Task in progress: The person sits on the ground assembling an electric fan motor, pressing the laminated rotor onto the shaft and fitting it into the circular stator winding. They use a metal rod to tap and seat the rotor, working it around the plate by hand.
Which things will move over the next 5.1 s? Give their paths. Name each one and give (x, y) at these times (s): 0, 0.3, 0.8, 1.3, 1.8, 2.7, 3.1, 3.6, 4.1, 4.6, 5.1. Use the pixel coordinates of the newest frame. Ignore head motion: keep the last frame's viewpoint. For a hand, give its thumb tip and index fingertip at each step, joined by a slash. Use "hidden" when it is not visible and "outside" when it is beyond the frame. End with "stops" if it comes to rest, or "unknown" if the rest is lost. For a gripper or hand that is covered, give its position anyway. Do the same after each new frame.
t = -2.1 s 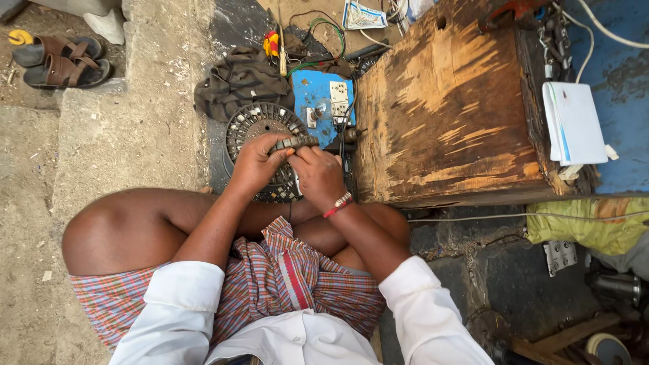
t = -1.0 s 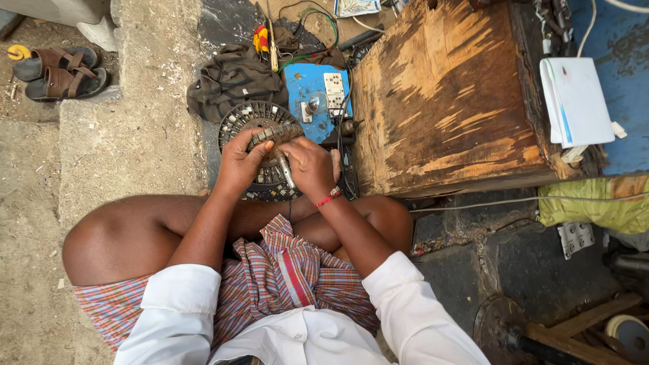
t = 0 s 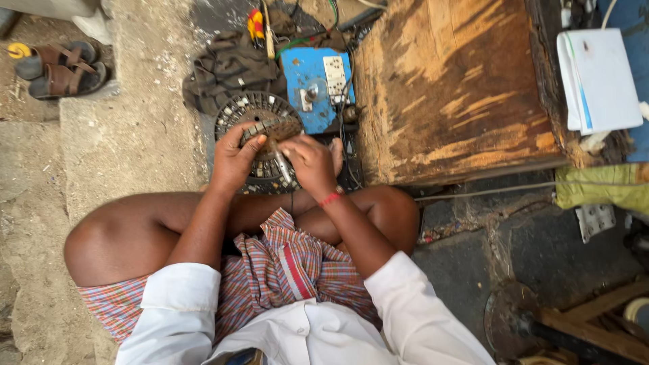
rusty laminated motor core with steel shaft: (271, 132) (265, 134) (255, 135) (254, 137) (267, 137) (287, 133) (285, 135) (284, 136) (281, 137) stops
left hand: (264, 140)/(261, 129) (255, 136)/(253, 126) (241, 136)/(240, 125) (239, 140)/(236, 129) (260, 143)/(256, 133) (285, 143)/(283, 129) (284, 143)/(282, 126) (279, 142)/(278, 126) (275, 145)/(275, 132) (271, 143)/(271, 130) (271, 140)/(269, 129)
right hand: (289, 152)/(282, 147) (281, 152)/(277, 146) (271, 149)/(267, 143) (271, 150)/(264, 144) (281, 160)/(272, 155) (293, 156)/(287, 153) (295, 153)/(287, 150) (299, 156)/(289, 155) (298, 158)/(286, 156) (291, 150)/(281, 146) (289, 156)/(280, 154)

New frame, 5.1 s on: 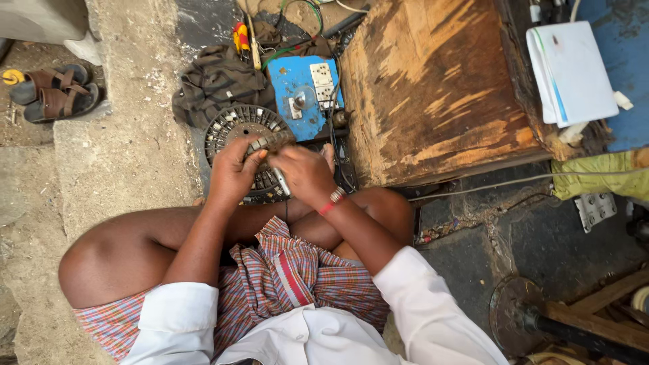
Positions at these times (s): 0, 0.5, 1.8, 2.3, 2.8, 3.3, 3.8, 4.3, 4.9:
rusty laminated motor core with steel shaft: (268, 145) (265, 145) (251, 145) (247, 143) (248, 138) (251, 145) (262, 135) (272, 126) (267, 131)
left hand: (263, 149)/(260, 139) (263, 151)/(259, 137) (239, 151)/(237, 140) (238, 147)/(234, 137) (242, 142)/(234, 128) (247, 142)/(238, 129) (266, 139)/(255, 119) (266, 141)/(263, 124) (261, 144)/(261, 122)
right hand: (282, 164)/(272, 163) (291, 172)/(281, 174) (269, 163)/(265, 158) (265, 152)/(261, 148) (303, 156)/(298, 156) (315, 149)/(312, 147) (290, 153)/(287, 147) (295, 146)/(294, 142) (286, 144)/(278, 140)

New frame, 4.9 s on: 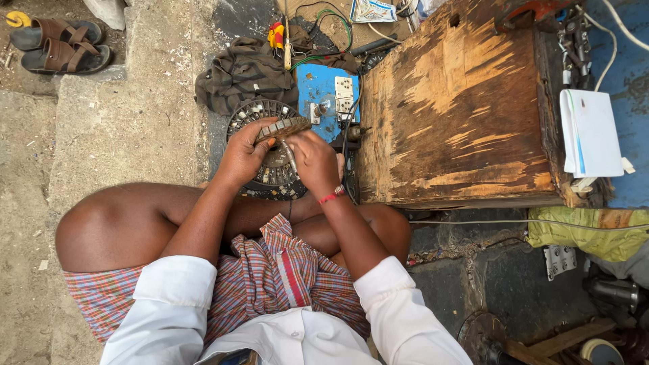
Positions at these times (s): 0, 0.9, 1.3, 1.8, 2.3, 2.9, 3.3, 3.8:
right hand: (296, 146)/(290, 141) (295, 154)/(286, 150) (294, 154)/(283, 147) (293, 156)/(282, 152) (290, 149)/(281, 140) (290, 152)/(281, 145) (299, 167)/(289, 162) (295, 168)/(287, 163)

